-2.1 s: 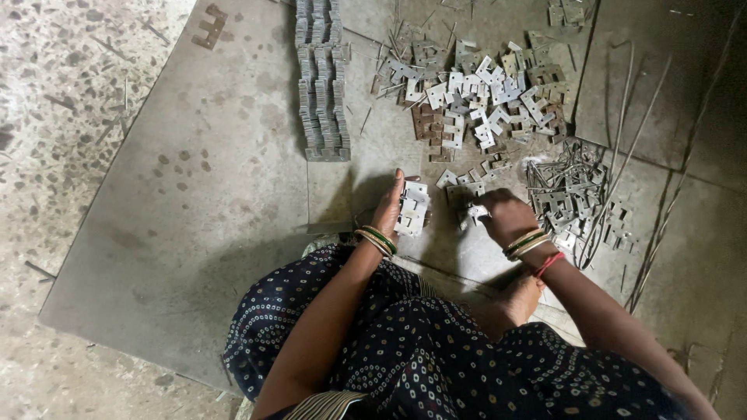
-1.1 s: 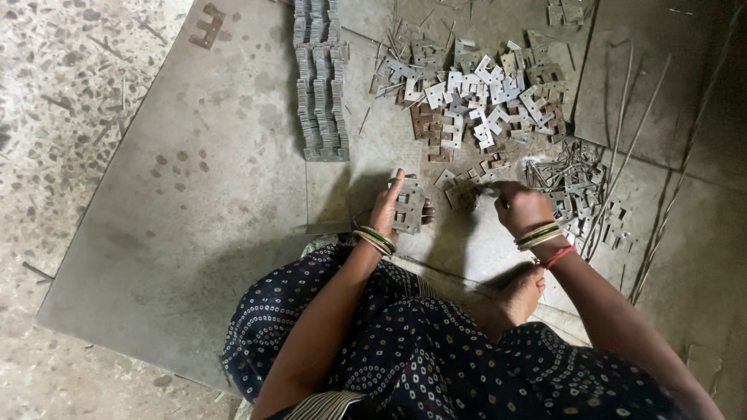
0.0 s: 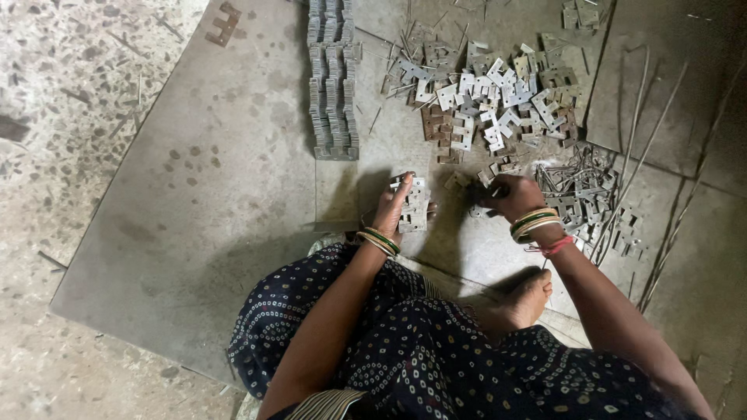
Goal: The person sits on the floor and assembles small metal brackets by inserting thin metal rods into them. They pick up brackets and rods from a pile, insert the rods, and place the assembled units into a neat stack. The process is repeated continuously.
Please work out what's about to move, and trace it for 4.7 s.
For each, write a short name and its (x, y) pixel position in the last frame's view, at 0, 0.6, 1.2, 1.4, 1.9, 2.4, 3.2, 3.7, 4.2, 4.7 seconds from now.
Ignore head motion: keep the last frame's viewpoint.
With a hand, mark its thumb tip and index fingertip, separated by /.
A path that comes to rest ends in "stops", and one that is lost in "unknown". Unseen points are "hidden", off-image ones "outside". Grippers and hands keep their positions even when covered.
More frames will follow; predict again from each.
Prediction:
small stack of metal hinge plates: (412, 204) (411, 205) (402, 212) (409, 209) (416, 210) (414, 213) (413, 213) (408, 213) (399, 210) (374, 211)
left hand: (407, 178)/(417, 185) (400, 172)/(419, 176) (377, 174)/(406, 184) (392, 177)/(416, 186) (404, 174)/(429, 191) (397, 179)/(421, 185) (411, 187)/(416, 184) (406, 183)/(416, 182) (385, 182)/(404, 179) (351, 180)/(378, 189)
right hand: (477, 201)/(485, 195) (477, 198)/(488, 188) (493, 160)/(502, 150) (495, 185)/(499, 184) (486, 203)/(488, 190) (505, 171)/(511, 169) (481, 198)/(478, 181) (466, 209)/(474, 196) (459, 225)/(483, 183) (474, 162)/(468, 129)

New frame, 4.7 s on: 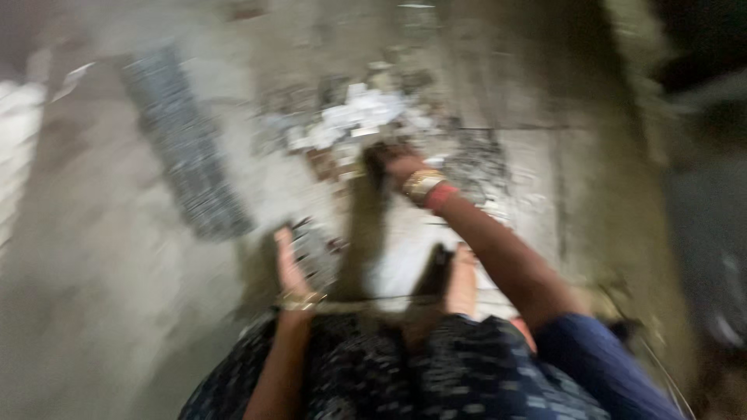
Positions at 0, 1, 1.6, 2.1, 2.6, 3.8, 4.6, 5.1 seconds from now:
small stack of metal hinge plates: (313, 251) (325, 260) (377, 226) (358, 223) (354, 221) (347, 237) (349, 231) (253, 239)
left hand: (278, 231)/(309, 227) (311, 242)/(320, 226) (378, 226)/(371, 195) (335, 172)/(345, 168) (325, 174)/(336, 161) (336, 207)/(327, 191) (351, 239)/(339, 212) (269, 247)/(260, 212)
right hand: (387, 169)/(369, 141) (345, 258)/(335, 251) (382, 225)/(367, 180) (368, 209)/(345, 172) (362, 211)/(343, 166) (365, 242)/(356, 192) (456, 174)/(464, 156) (508, 180)/(517, 176)

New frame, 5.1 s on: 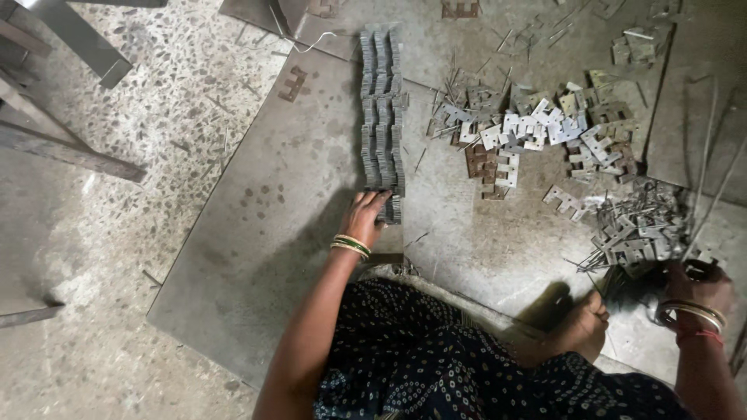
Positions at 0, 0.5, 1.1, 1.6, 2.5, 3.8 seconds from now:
small stack of metal hinge plates: (386, 208) (390, 198) (391, 196) (388, 193) (381, 186) (381, 186)
long bent metal rod: (704, 192) (684, 170) (597, 195) (548, 203) (605, 261) (502, 248)
left hand: (384, 224)/(390, 191) (383, 216)/(391, 184) (384, 213)/(383, 184) (391, 211)/(381, 168) (417, 230)/(406, 187) (387, 220)/(378, 183)
right hand: (669, 260)/(685, 261) (660, 210)/(680, 201) (573, 226)/(595, 199) (546, 238)/(558, 202) (593, 305)/(615, 284) (496, 272)/(503, 239)

